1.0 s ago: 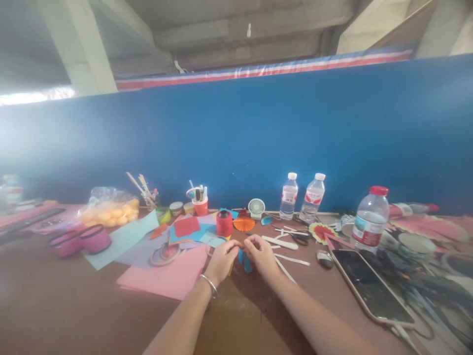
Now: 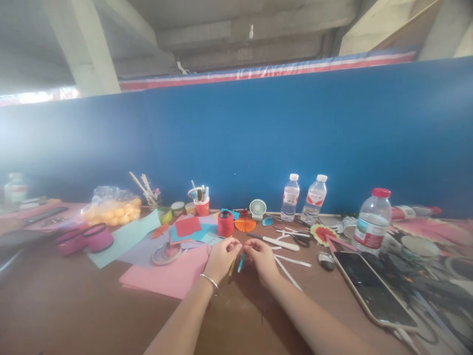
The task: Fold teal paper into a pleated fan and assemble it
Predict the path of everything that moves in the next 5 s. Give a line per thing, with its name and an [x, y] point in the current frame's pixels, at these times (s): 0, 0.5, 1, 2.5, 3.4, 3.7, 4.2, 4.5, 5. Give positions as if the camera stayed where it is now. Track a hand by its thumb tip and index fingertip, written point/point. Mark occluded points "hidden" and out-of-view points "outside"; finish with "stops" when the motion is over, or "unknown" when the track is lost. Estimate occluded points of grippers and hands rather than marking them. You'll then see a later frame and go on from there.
teal pleated paper fan: [241, 261] [247, 252] [257, 247] [251, 258] [248, 265] [245, 260] [247, 261] [246, 261] [243, 261]
right hand: [245, 246]/[246, 246] [251, 243]/[251, 242] [259, 237]/[261, 235] [252, 245]/[252, 244] [250, 252]/[247, 247] [250, 251]/[246, 248] [250, 250]/[246, 249] [250, 249]/[245, 251] [251, 246]/[247, 251]

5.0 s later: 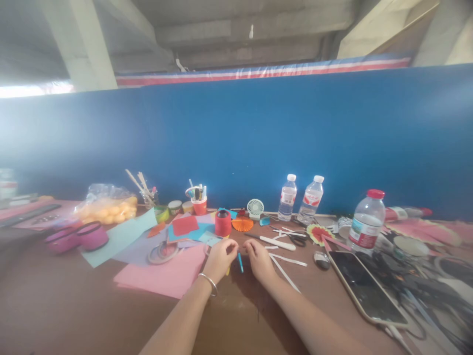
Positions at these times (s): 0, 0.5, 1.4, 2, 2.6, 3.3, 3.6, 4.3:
right hand: [248, 245]/[244, 250] [246, 250]/[242, 248] [243, 252]/[242, 253] [246, 248]/[243, 251] [243, 250]/[242, 251] [245, 247]/[244, 249] [251, 249]/[251, 255] [245, 245]/[241, 238]

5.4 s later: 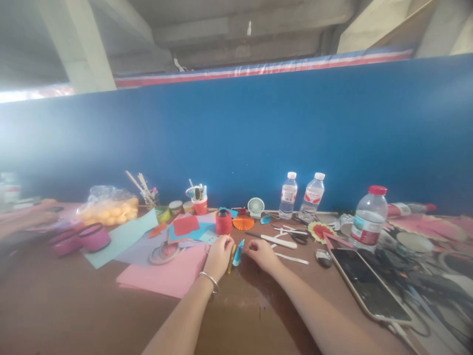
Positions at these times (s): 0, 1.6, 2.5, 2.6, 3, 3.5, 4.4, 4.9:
teal pleated paper fan: [239, 253] [236, 255] [233, 259] [233, 260] [230, 253] [253, 259] [239, 257] [239, 267]
left hand: [231, 242]/[233, 246] [237, 242]/[237, 236] [241, 246]/[243, 253] [242, 248]/[243, 254] [242, 255]/[243, 255] [246, 251]/[249, 250] [244, 252]/[249, 245] [248, 261]/[252, 246]
right hand: [248, 250]/[248, 254] [242, 243]/[241, 248] [246, 238]/[247, 242] [247, 238]/[247, 241] [249, 235]/[249, 240] [246, 237]/[247, 241] [252, 229]/[254, 238] [251, 233]/[252, 240]

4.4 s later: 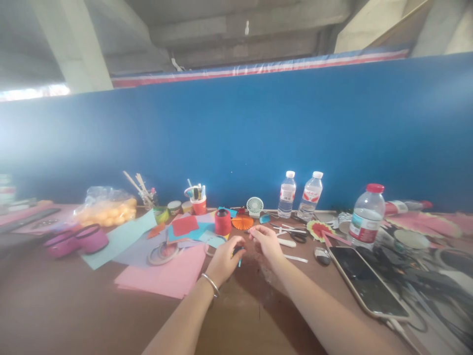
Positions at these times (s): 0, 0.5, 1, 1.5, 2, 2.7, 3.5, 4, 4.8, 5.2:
teal pleated paper fan: [239, 256] [238, 267] [235, 262] [228, 256] [228, 256] [228, 256] [228, 256] [228, 254] [225, 251] [227, 251]
white-handled knife: [285, 243] [285, 243] [267, 238] [256, 243] [252, 245] [251, 244] [249, 244] [246, 246] [249, 246] [257, 238]
left hand: [244, 251]/[248, 245] [248, 260]/[251, 245] [243, 254]/[244, 240] [232, 246]/[231, 235] [231, 248]/[233, 236] [232, 247]/[233, 236] [231, 246]/[233, 237] [231, 244]/[234, 241] [229, 239]/[230, 238] [231, 240]/[227, 225]
right hand: [251, 229]/[253, 237] [250, 233]/[251, 239] [272, 241]/[272, 241] [263, 244]/[254, 236] [259, 246]/[250, 239] [259, 247]/[250, 239] [256, 249]/[249, 241] [255, 252]/[248, 242] [257, 253]/[249, 242] [266, 244]/[261, 236]

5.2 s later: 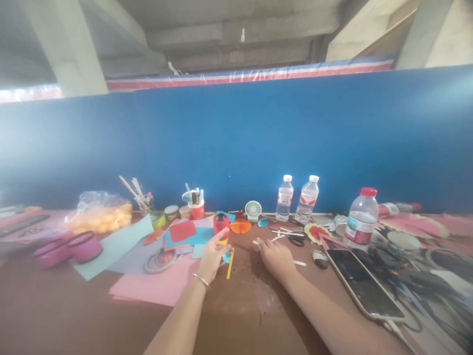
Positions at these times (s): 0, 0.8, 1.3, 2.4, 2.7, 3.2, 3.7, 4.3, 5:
teal pleated paper fan: [226, 256] [233, 267] [247, 241] [245, 244] [245, 243] [243, 247] stops
white-handled knife: [256, 243] [277, 243] stops
left hand: [230, 245]/[226, 230] [243, 257]/[240, 233] [233, 256]/[234, 241] [237, 247]/[235, 244] [234, 245]/[232, 239] [235, 248]/[231, 247] [238, 247]/[237, 244] [241, 252]/[240, 245] [240, 252]/[239, 247]
right hand: [265, 249]/[260, 240] [242, 262]/[237, 257] [254, 238]/[252, 242] [244, 248]/[244, 247] [246, 247]/[243, 247] [242, 252]/[242, 253] [244, 249]/[241, 246] [242, 253]/[242, 247] [243, 253]/[244, 245]

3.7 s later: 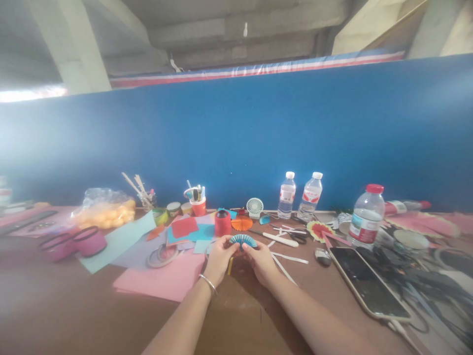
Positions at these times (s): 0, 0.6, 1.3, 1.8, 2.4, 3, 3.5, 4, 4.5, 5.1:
teal pleated paper fan: [242, 241] [242, 243] [241, 244] [243, 260] [246, 248] stops
left hand: [239, 244]/[238, 240] [242, 248]/[241, 242] [241, 249]/[240, 243] [245, 265]/[247, 262] [244, 253]/[244, 250] [240, 249]/[241, 249] [238, 247]/[240, 249] [240, 250]/[242, 251] [239, 248]/[239, 246] [241, 247]/[243, 251]
right hand: [245, 245]/[242, 243] [242, 250]/[243, 243] [244, 249]/[245, 241] [244, 268]/[238, 248] [245, 252]/[248, 243] stops

